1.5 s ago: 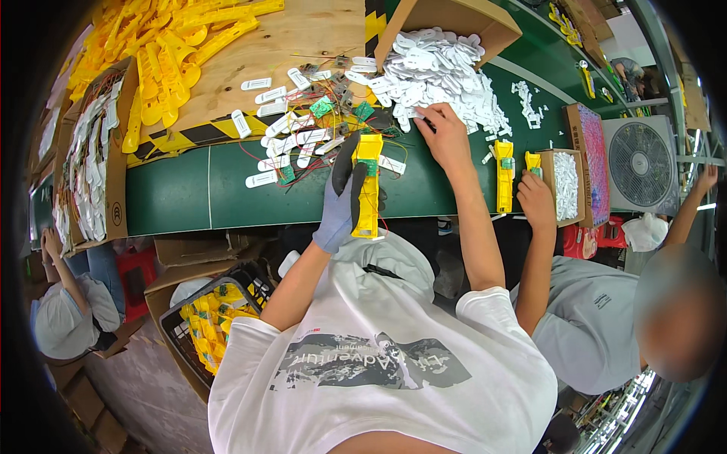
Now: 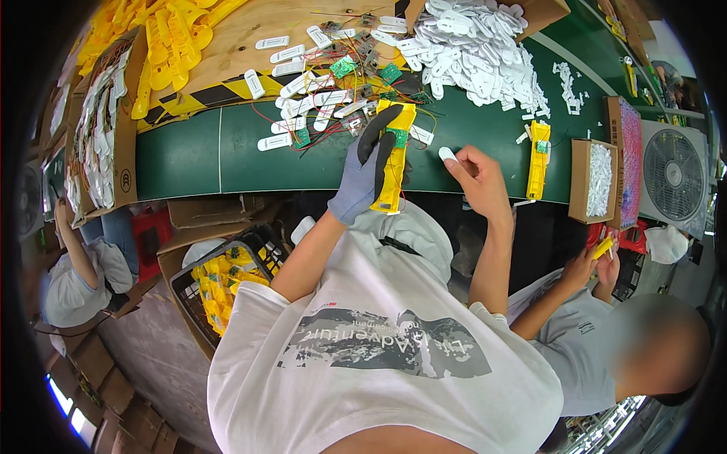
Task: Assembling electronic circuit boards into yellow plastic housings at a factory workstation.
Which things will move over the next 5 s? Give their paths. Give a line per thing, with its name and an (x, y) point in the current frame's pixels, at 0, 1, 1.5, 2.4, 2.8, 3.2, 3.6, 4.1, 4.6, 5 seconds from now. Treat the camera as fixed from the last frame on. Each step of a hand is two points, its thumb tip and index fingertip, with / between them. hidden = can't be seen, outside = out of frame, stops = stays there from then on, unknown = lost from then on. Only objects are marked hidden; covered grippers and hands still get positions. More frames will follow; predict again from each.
yellow plastic housing with circuit board: (392, 159) (397, 158) (397, 157) (399, 156) (399, 156) (396, 161) (421, 163) (567, 184) (562, 171) (562, 171)
small white oval plastic piece: (449, 157) (423, 153) (424, 150) (413, 145) (414, 149) (409, 155) hidden hidden hidden hidden
yellow plastic housing: hidden hidden hidden hidden hidden hidden hidden outside (256, 7) (250, 12)
left hand: (394, 136)/(394, 112) (397, 143)/(401, 132) (399, 140)/(400, 124) (398, 152)/(397, 135) (396, 156)/(398, 139) (395, 158)/(397, 145) (410, 181)/(405, 154) (343, 97)/(335, 67) (249, 20)/(245, 7) (252, 30)/outside
right hand: (450, 169)/(456, 166) (421, 152)/(421, 147) (412, 155)/(416, 150) (409, 160)/(412, 134) (411, 162)/(413, 139) (406, 168)/(409, 148) (422, 196)/(447, 152) (557, 191)/(578, 189) (545, 173)/(549, 166) (411, 144)/(419, 122)

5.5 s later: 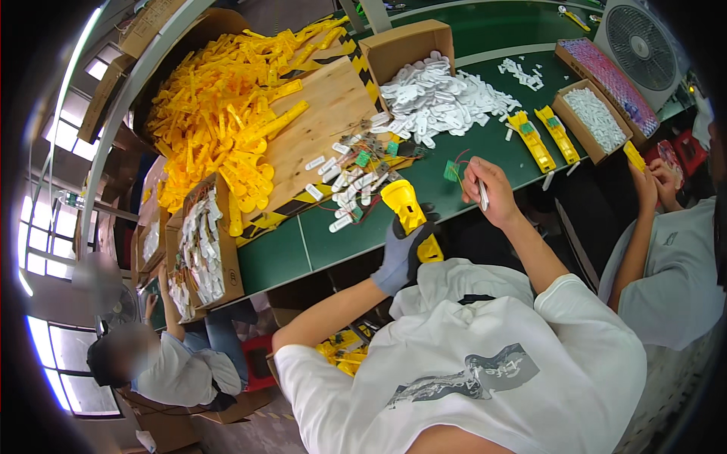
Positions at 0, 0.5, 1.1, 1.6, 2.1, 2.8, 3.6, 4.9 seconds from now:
yellow plastic housing: (412, 220) (399, 238) (391, 265) (400, 268) (377, 226) (419, 223) (418, 218) (418, 210)
green circuit board with wires and white tab: (452, 171) (409, 227) (388, 240) (405, 246) (411, 214) (418, 207) (415, 212) (420, 200)
left hand: (430, 226)/(425, 210) (402, 236)/(402, 222) (400, 257)/(385, 244) (400, 265)/(401, 258) (382, 213)/(377, 208) (400, 212)/(419, 208) (413, 219)/(419, 213) (415, 204)/(420, 202)
right hand: (475, 161)/(476, 183) (475, 212)/(480, 231) (464, 261)/(455, 259) (423, 220)/(416, 217) (424, 216)/(425, 206) (427, 208)/(428, 202) (425, 209)/(426, 208) (428, 194)/(434, 203)

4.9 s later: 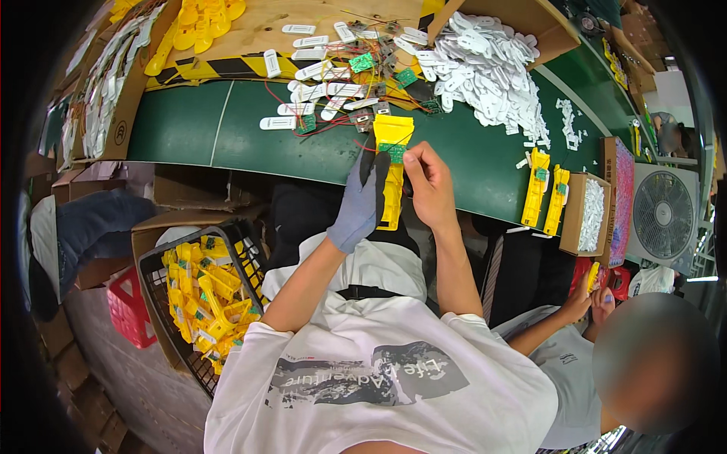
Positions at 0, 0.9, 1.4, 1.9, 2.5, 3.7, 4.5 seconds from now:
yellow plastic housing: (391, 174) (395, 160) (397, 164) (398, 170) (393, 169) (395, 165) (417, 171)
green circuit board with wires and white tab: (392, 153) (395, 137) (403, 143) (406, 152) (399, 147) (403, 150) (428, 164)
small white oval plastic piece: hidden (459, 99) (431, 152) (425, 163) (423, 170) (408, 151) (434, 165)
left hand: (383, 155)/(390, 154) (398, 140)/(396, 127) (398, 151)/(399, 133) (402, 154)/(404, 144) (395, 147)/(396, 135) (395, 162)/(393, 142) (418, 172)/(421, 153)
right hand: (407, 155)/(406, 168) (460, 102)/(467, 103) (437, 153)/(430, 151) (418, 159)/(425, 146) (420, 170)/(422, 160) (406, 166)/(407, 142) (436, 179)/(438, 161)

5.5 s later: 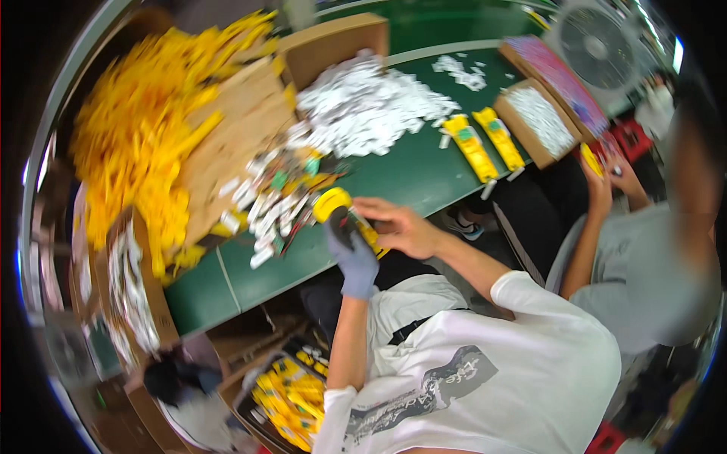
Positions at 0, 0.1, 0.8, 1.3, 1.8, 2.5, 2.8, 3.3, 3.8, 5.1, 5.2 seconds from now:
yellow plastic housing: (352, 224) (368, 208) (488, 138) stops
yellow plastic housing: hidden hidden hidden (175, 198) (294, 225) (338, 267) (334, 279) (318, 267) (254, 232) (362, 231) (360, 232)
green circuit board with wires and white tab: hidden hidden hidden hidden (343, 168) (343, 168) (343, 168) (352, 172) (366, 177) (360, 213) (358, 214)
left hand: (352, 224)/(340, 209) (369, 226)/(339, 201) (242, 197)/(238, 187) (189, 207)/(174, 204) (280, 264)/(274, 236) (335, 256)/(319, 237) (331, 268)/(321, 247) (317, 256)/(300, 238) (247, 219)/(233, 208) (346, 217)/(354, 206) (351, 217)/(353, 206)
right hand: (381, 247)/(355, 210) (383, 245)/(371, 193) (492, 148)/(502, 135) (453, 150)/(450, 143) (342, 203)/(335, 180) (336, 195)/(333, 187) (353, 162)/(354, 154) (358, 154)/(361, 150) (385, 187)/(392, 169) (371, 213)/(371, 208) (370, 211)/(369, 208)

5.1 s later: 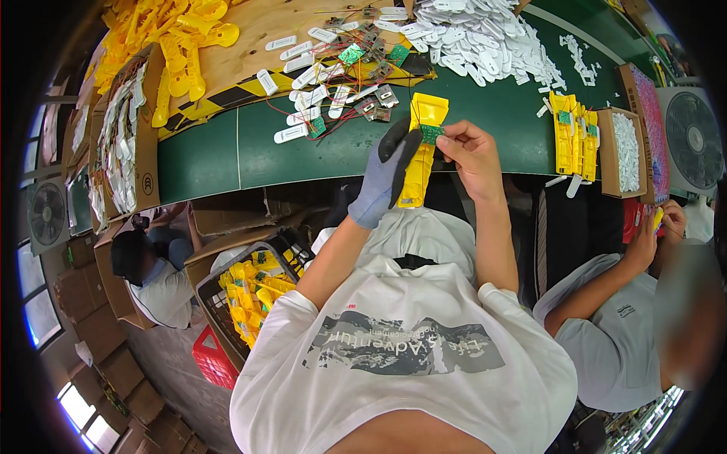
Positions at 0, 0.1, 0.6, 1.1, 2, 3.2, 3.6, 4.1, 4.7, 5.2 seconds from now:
yellow plastic housing: (420, 152) (418, 152) (421, 154) (413, 154) (418, 150) (427, 143) (421, 148) (435, 144) (429, 145) (408, 147)
green circuit board with wires and white tab: (432, 134) (429, 133) (426, 134) (413, 132) (422, 129) (431, 126) (423, 127) (439, 131) (430, 129) (411, 127)
small white oval plastic piece: hidden hidden hidden hidden (436, 133) hidden (434, 125) (456, 132) (450, 142) (431, 131)
left hand: (413, 130)/(422, 122) (418, 133)/(421, 121) (414, 138)/(418, 133) (405, 140)/(393, 113) (418, 129)/(416, 119) (423, 130)/(420, 114) (419, 129)/(417, 116) (435, 146)/(427, 119) (431, 134)/(426, 115) (402, 126)/(402, 113)
right hand: (441, 139)/(441, 133) (440, 136)/(439, 132) (440, 134)/(444, 143) (428, 131)/(435, 142) (438, 133)/(437, 115) (442, 129)/(447, 130) (430, 142)/(433, 112) (453, 147)/(454, 120) (459, 132)/(456, 131) (423, 134)/(428, 118)

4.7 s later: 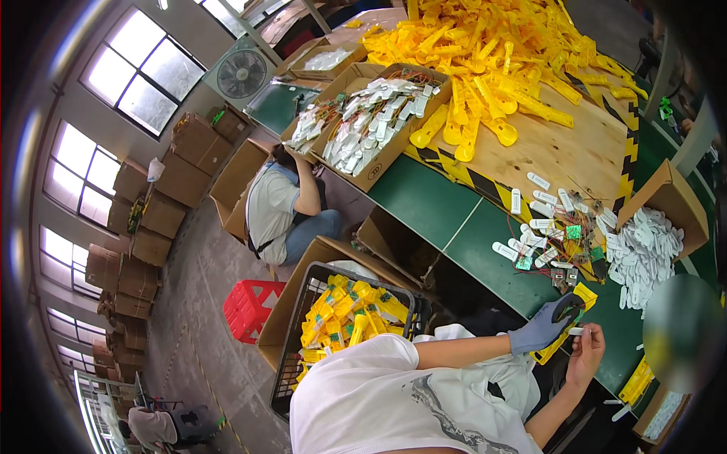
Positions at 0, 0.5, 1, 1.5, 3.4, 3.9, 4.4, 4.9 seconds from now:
yellow plastic housing: (565, 323) (555, 316) (558, 322) (564, 326) (566, 325) (566, 324) (612, 372) (653, 383)
small white oval plastic piece: (577, 331) (575, 316) (578, 325) (587, 333) (578, 323) (576, 324) hidden hidden
left hand: (572, 318)/(578, 303) (563, 300)/(569, 291) (568, 308)/(573, 299) (573, 320)/(580, 306) (567, 323)/(573, 310) (562, 326)/(572, 313) (546, 375)/(575, 335) (523, 133)/(510, 113)
right hand: (587, 328)/(586, 327) (571, 315)/(579, 306) (574, 322)/(578, 316) (581, 326)/(583, 325) (571, 331)/(582, 314) (567, 335)/(580, 318) (596, 379)/(621, 372) (654, 385)/(661, 386)

